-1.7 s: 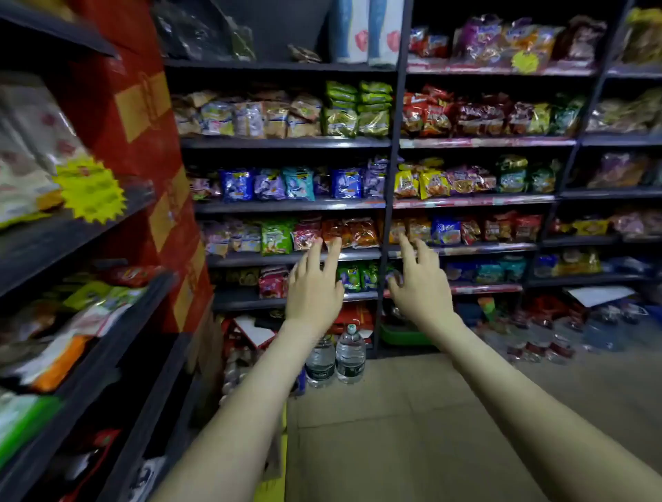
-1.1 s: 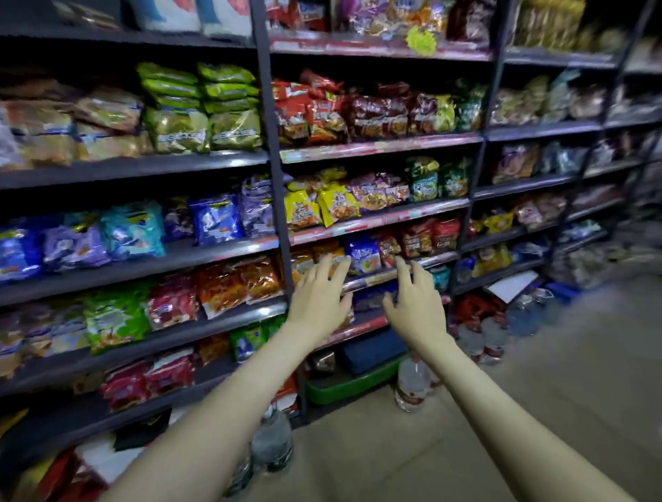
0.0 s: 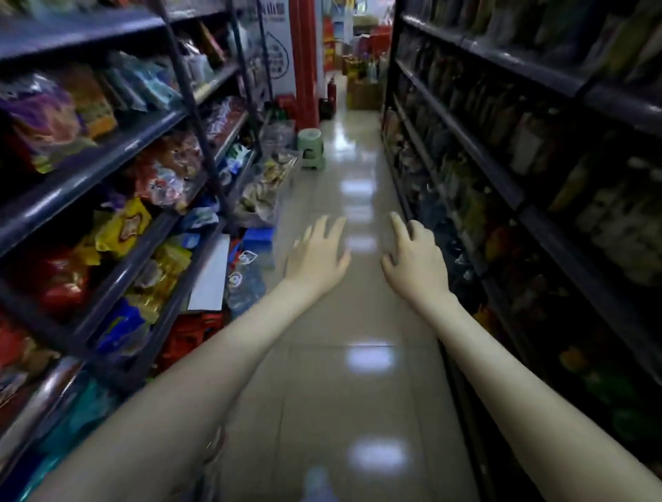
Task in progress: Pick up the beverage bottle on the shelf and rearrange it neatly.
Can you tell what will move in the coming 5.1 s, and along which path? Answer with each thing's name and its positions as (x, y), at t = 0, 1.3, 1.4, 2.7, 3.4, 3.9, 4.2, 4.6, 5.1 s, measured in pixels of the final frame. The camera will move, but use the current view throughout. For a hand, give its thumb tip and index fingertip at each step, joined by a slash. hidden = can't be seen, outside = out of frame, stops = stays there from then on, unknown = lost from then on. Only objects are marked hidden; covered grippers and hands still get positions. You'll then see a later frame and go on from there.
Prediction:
yellow juice bottle with white cap and fruit label: hidden hidden (452, 5) (452, 5) (452, 5) (452, 5) (451, 4) (439, 2) (424, 17)
left hand: (346, 249)/(341, 214) (384, 38)/(385, 26) (382, 30)/(383, 18) (427, 7)/outside (433, 9)/outside (437, 6)/outside (441, 13)/outside (431, 20)/outside (415, 29)/(425, 13)
right hand: (390, 253)/(396, 215) (402, 34)/(412, 18) (402, 25)/(413, 9) (433, 3)/outside (436, 4)/outside outside (449, 0)/outside (435, 3)/outside (418, 11)/outside

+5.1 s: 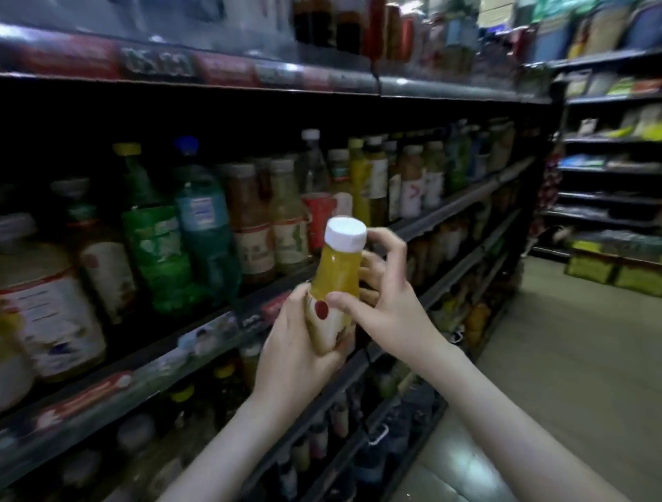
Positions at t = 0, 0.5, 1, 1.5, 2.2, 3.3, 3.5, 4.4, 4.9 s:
yellow juice bottle with white cap and fruit label: (334, 288) (509, 291) (555, 237) (560, 214) (496, 208) (505, 198) stops
yellow juice bottle with white cap and fruit label: hidden hidden (489, 151) (489, 151) (489, 151) (489, 151) (489, 151) (526, 184) (487, 218)
left hand: (351, 336)/(318, 282) (508, 295)/(492, 269) (527, 236)/(516, 231) (518, 216)/(510, 206) (480, 227)/(472, 211) (493, 153)/(492, 137) (490, 157)/(490, 138) (503, 206)/(500, 195) (492, 227)/(485, 212)
right hand: (324, 295)/(351, 237) (508, 268)/(511, 269) (556, 218)/(559, 221) (558, 207)/(562, 205) (495, 205)/(493, 201) (502, 141)/(502, 128) (492, 142)/(495, 122) (531, 189)/(535, 172) (493, 218)/(484, 210)

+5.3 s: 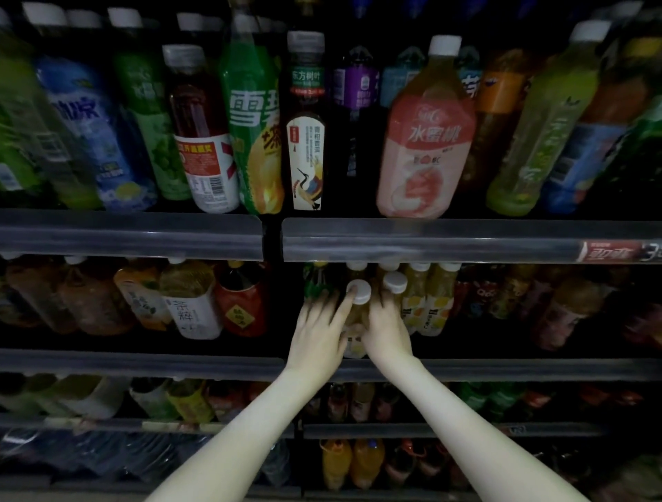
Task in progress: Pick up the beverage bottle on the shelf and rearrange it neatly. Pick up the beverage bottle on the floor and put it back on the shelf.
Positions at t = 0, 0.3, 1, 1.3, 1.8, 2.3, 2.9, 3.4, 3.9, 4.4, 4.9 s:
yellow juice bottle with white cap and fruit label: (390, 308) (392, 312) (383, 314) (385, 312) (390, 310) (370, 318) hidden hidden hidden hidden hidden
yellow juice bottle with white cap and fruit label: (356, 319) (359, 314) (355, 313) (357, 310) (360, 308) (337, 318) hidden hidden hidden hidden hidden
left hand: (344, 340)/(348, 290) (357, 332)/(355, 282) (351, 340)/(350, 290) (360, 352)/(347, 295) (367, 347)/(353, 294) (227, 340)/(214, 302) outside outside outside outside outside
right hand: (357, 321)/(367, 280) (380, 309)/(389, 279) (370, 335)/(383, 330) (365, 328)/(389, 301) (371, 333)/(390, 316) (246, 350)/(259, 322) outside outside outside outside outside

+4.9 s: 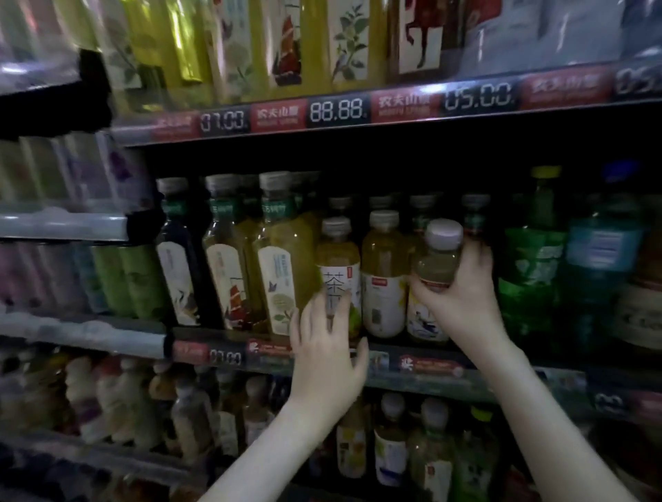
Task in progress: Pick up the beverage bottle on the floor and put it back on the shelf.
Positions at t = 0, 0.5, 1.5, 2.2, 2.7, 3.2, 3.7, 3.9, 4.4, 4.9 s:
pale lemon Tea Pi bottle: (434, 282) (457, 342) (474, 385) outside outside outside outside outside outside outside
yellow Tea Pi bottle: (384, 275) (384, 275) (384, 277) (398, 349) outside outside outside outside outside outside
left hand: (363, 337)/(344, 293) (466, 404)/(430, 311) (403, 247)/(390, 189) (414, 338)/(379, 285) outside outside outside outside outside outside
right hand: (410, 276)/(439, 242) (395, 351)/(455, 290) (452, 304)/(477, 315) (438, 433)/(461, 430) outside outside outside outside outside outside

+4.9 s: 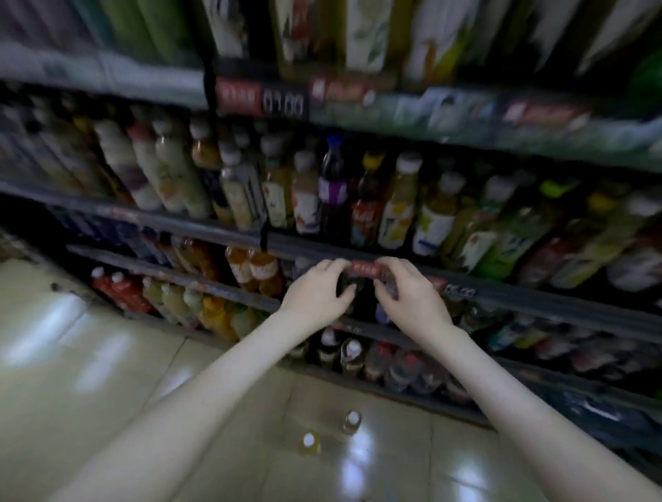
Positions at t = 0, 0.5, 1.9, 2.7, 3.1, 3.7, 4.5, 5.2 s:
Tea Pi bottle with green and orange label: outside outside (453, 237) (384, 414) (376, 416) (384, 413) stops
yellow juice bottle with white cap and orange dot: (399, 202) (399, 202) (399, 202) hidden hidden hidden (397, 203) (538, 250)
left hand: (357, 281)/(352, 257) (446, 68)/outside (443, 285)/(430, 231) unknown
right hand: (374, 278)/(373, 256) (500, 30)/outside (453, 224)/(470, 205) (385, 413)/(391, 400) (382, 418)/(381, 408) (375, 370)/(371, 357) (383, 209)/(409, 187) (495, 272)/(541, 231)

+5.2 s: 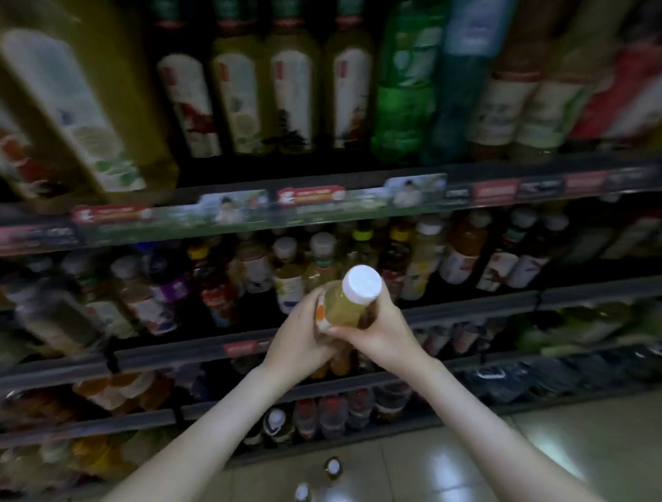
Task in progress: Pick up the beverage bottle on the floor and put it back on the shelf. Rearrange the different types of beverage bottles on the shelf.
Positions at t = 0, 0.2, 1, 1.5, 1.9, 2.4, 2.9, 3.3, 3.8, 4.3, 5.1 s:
yellow juice bottle with white cap and orange dot: (344, 301) (500, 313) outside outside outside outside outside outside outside outside hidden
left hand: (354, 336)/(341, 288) (495, 357)/(476, 316) outside outside outside outside outside outside outside outside outside
right hand: (324, 329)/(347, 280) (485, 336)/(497, 303) outside outside outside outside outside outside outside outside outside

